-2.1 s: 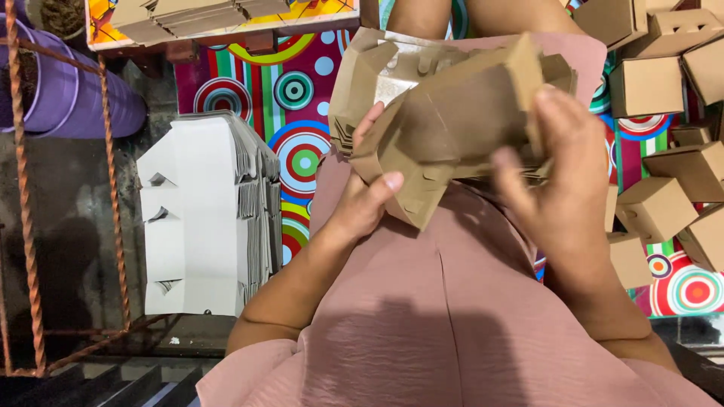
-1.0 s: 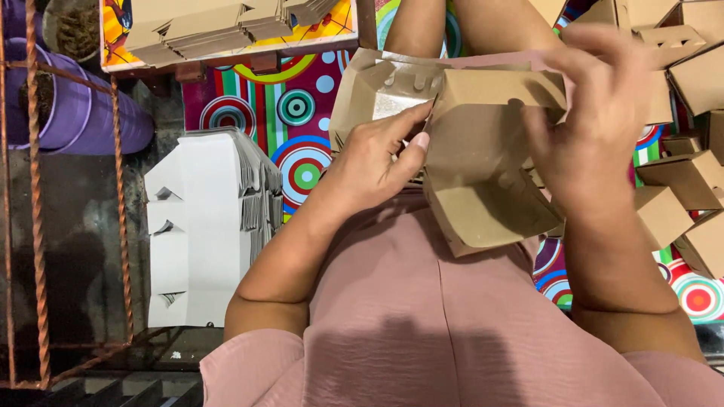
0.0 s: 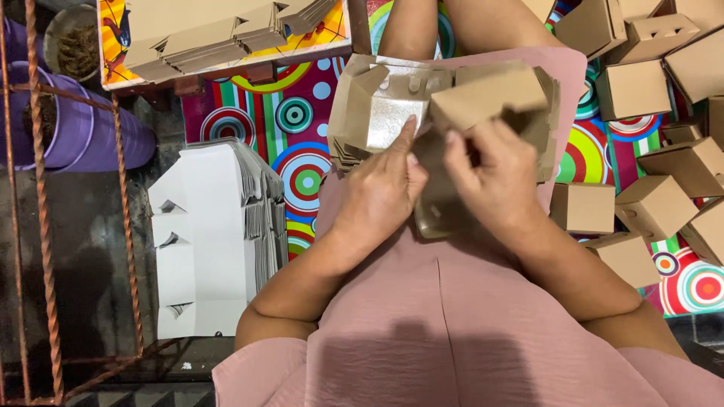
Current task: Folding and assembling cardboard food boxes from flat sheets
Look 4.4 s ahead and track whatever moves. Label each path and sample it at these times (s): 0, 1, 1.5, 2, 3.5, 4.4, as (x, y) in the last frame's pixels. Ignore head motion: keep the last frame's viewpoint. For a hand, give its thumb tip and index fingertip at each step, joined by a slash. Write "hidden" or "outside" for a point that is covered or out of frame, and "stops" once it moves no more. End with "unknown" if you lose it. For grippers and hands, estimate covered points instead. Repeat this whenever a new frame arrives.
brown cardboard clamshell box: (475, 141) (463, 161) (481, 155) (479, 182) (454, 146) (422, 116)
left hand: (409, 158)/(412, 118) (403, 173)/(395, 125) (404, 188)/(415, 142) (414, 203)/(406, 200) (399, 196)/(393, 210) (336, 147)/(318, 162)
right hand: (455, 136)/(459, 145) (432, 190)/(405, 169) (417, 195)/(432, 198) (414, 234)/(423, 230) (432, 182)/(430, 174) (439, 175)/(397, 172)

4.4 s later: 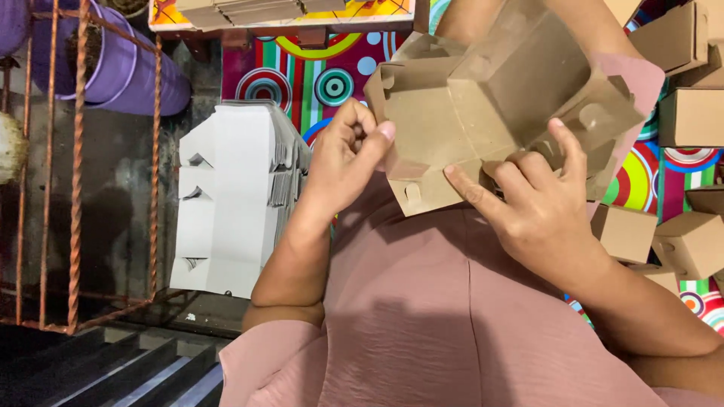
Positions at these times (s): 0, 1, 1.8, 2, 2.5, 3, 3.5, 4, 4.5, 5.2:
brown cardboard clamshell box: (492, 107) (479, 89) (487, 99) (488, 101) (500, 115) (555, 100) (535, 132) (532, 112) (513, 123) (542, 139)
left hand: (388, 127)/(367, 140) (443, 163)/(423, 170) (453, 174)/(443, 189) (454, 177)/(443, 191) (469, 198)/(452, 207) (489, 154)/(447, 145) (463, 150)/(447, 155) (466, 157)/(442, 161) (450, 154)/(427, 167) (459, 163)/(438, 173)
right hand: (497, 175)/(451, 164) (449, 168)/(451, 144) (467, 177)/(475, 186) (472, 180)/(478, 184) (485, 152)/(487, 141) (449, 147)/(483, 147) (471, 147)/(487, 153) (478, 140)/(487, 150) (488, 149)/(500, 148) (472, 163)/(494, 177)

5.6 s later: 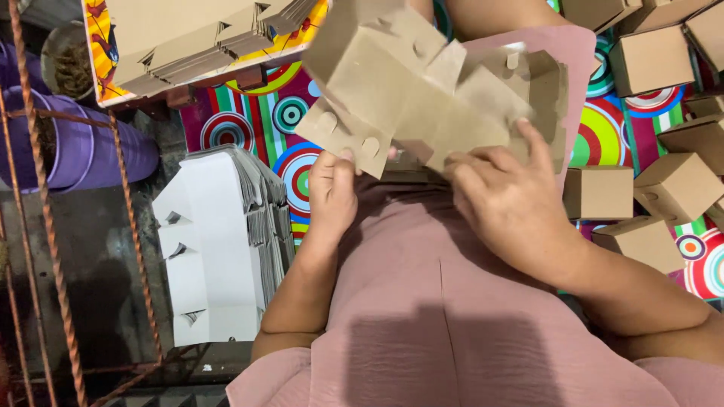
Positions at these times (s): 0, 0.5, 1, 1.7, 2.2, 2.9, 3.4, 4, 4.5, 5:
brown cardboard clamshell box: (413, 102) (457, 117) (490, 112) (485, 100) (411, 99) stops
brown cardboard clamshell box: (600, 193) (600, 193) (600, 193) (600, 193) (685, 138) (464, 136) (453, 134) (475, 92) (458, 147) (440, 156)
left hand: (348, 152)/(381, 147) (387, 188)/(405, 200) (390, 195)/(392, 217) (419, 163)/(410, 110) (433, 162)/(430, 110) (447, 168)/(416, 111) (449, 196)/(417, 121) (384, 152)/(368, 93) (409, 180)/(385, 96) (404, 166)/(382, 95)
right hand: (458, 172)/(458, 175) (480, 175)/(477, 174) (470, 170)/(461, 159) (655, 119)/(651, 101) (689, 137)/outside (469, 157)/(499, 91) (451, 180)/(490, 89) (476, 243)/(484, 216) (452, 177)/(448, 159) (442, 184)/(431, 189)

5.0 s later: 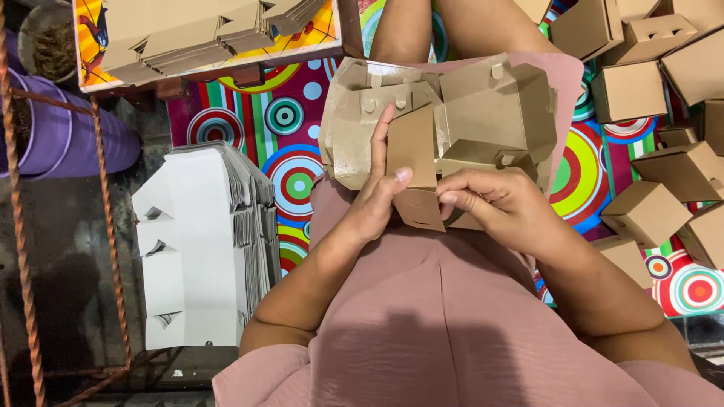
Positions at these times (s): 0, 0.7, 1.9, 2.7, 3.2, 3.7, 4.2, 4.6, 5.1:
brown cardboard clamshell box: (447, 170) (459, 150) (444, 143) (452, 151) (429, 156) (415, 169) (406, 158) (399, 137) (410, 107)
left hand: (413, 177)/(392, 107) (443, 211)/(405, 180) (412, 187)/(394, 199) (409, 189)/(390, 205) (414, 200)/(391, 200) (408, 199)/(376, 194) (381, 188)/(370, 206) (382, 216)/(367, 229) (305, 169)/(318, 194)
right hand: (446, 197)/(435, 201) (439, 185)/(440, 184) (449, 152)/(456, 144) (408, 202)/(439, 208) (406, 206)/(399, 195) (414, 207)/(412, 194) (396, 199)/(395, 190) (422, 165)/(419, 165) (426, 197)/(401, 198)

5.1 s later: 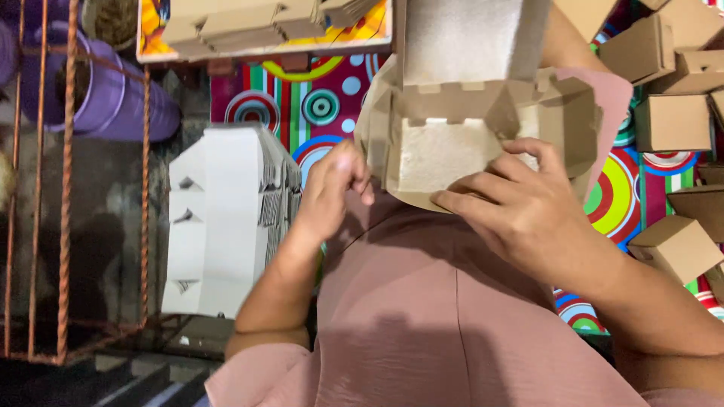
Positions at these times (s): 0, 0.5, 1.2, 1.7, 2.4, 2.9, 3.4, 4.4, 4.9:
brown cardboard clamshell box: (458, 107) (500, 163) (507, 162) (485, 138) (469, 112) (469, 118) (458, 123) (465, 87) (422, 129)
left hand: (348, 154)/(355, 181) (415, 179)/(409, 190) (405, 182)/(403, 200) (423, 193)/(414, 217) (441, 214)/(418, 222) (403, 154)/(403, 172) (409, 184)/(407, 193) (416, 189)/(398, 203) (391, 179)/(378, 192)
right hand: (462, 196)/(438, 194) (449, 188)/(448, 166) (429, 195)/(439, 181) (439, 194)/(442, 191) (469, 119)/(506, 91) (431, 179)/(423, 145) (470, 134)/(476, 135) (422, 201)/(446, 205) (456, 214)/(465, 203)

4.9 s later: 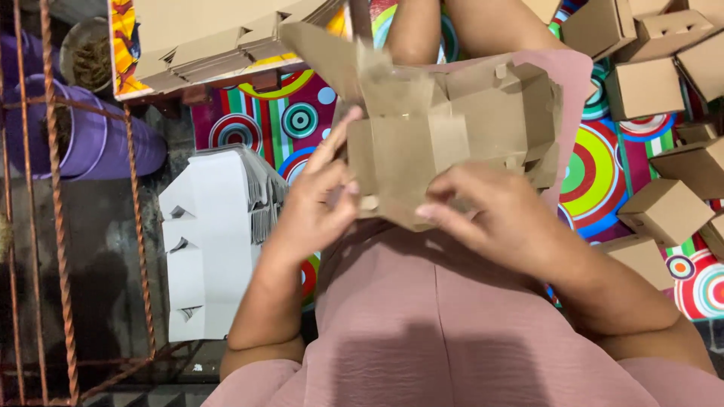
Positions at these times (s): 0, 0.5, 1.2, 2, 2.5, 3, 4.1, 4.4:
brown cardboard clamshell box: (390, 130) (437, 126) (410, 128) stops
brown cardboard clamshell box: (665, 213) (665, 213) (667, 205) (509, 138) (477, 120) (466, 142) (502, 112) (529, 111)
left hand: (358, 181)/(347, 196) (335, 112)/(336, 119) (404, 82)/(394, 43) (479, 158)/(463, 125) (465, 170)/(442, 83) (467, 185)/(452, 97) (422, 139)/(460, 145) (440, 160)/(438, 117)
right hand: (425, 207)/(432, 195) (531, 79)/(552, 43) (651, 191)/(712, 212) (568, 120)/(564, 96) (462, 183)/(488, 103) (480, 182)/(500, 117) (469, 166)/(479, 109) (439, 189)/(469, 135)

